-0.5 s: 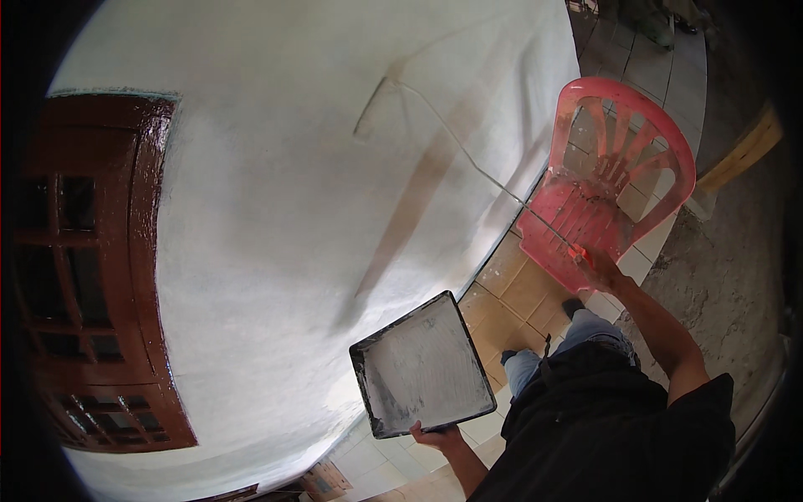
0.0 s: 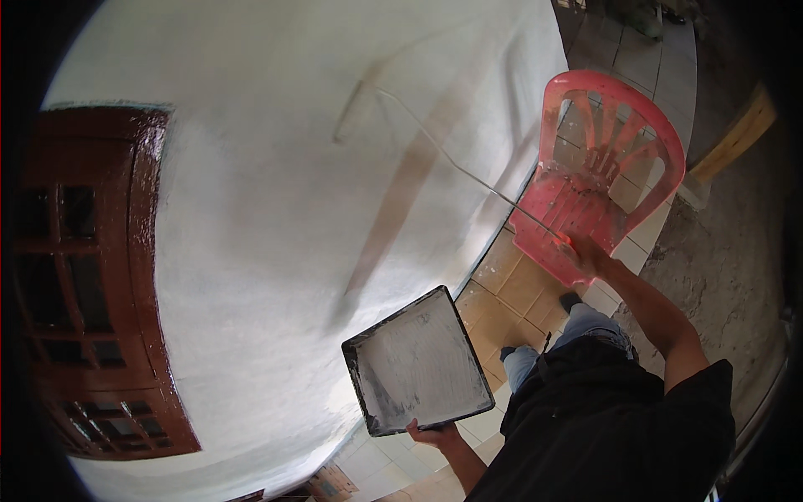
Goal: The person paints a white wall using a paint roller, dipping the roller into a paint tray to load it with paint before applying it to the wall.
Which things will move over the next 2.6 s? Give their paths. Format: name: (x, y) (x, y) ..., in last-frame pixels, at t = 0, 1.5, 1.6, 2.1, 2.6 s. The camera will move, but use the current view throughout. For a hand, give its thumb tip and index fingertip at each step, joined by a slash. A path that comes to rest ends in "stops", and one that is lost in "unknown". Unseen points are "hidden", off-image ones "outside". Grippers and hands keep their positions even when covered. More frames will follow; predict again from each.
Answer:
long paint roller with orange handle: (452, 163) (398, 157) (415, 169) (391, 170) (384, 171)
right hand: (556, 246)/(555, 239) (541, 230)/(543, 227) (544, 241)/(545, 241) (531, 238)/(535, 239) (521, 243)/(525, 245)

